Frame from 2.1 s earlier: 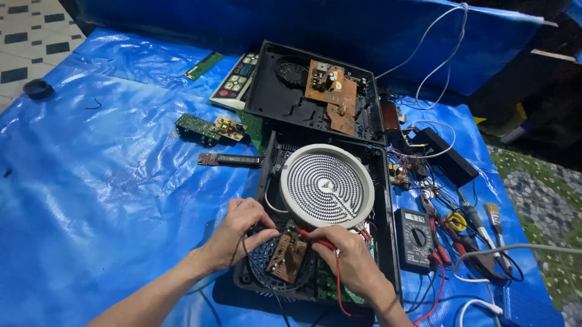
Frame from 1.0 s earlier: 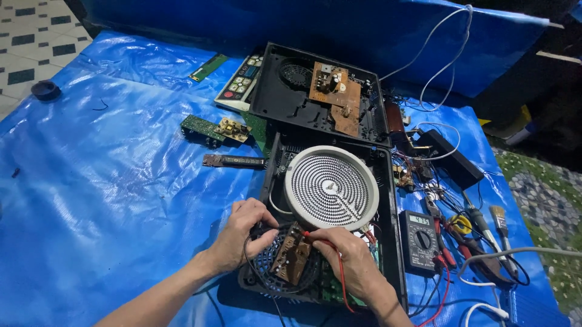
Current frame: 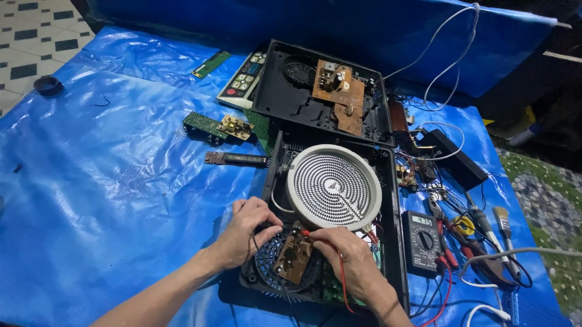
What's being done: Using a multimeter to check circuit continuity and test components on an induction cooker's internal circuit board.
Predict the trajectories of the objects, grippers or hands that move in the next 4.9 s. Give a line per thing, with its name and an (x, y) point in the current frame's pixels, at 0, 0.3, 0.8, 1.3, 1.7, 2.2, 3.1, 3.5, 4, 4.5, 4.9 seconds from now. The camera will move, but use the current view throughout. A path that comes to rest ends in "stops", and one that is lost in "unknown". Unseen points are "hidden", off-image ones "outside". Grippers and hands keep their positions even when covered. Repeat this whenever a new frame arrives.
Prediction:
black multimeter probe: (265, 226) (265, 225) (265, 225) (264, 226) (267, 226) (275, 231) (272, 230) (273, 230) (273, 229) (274, 228) (268, 227)

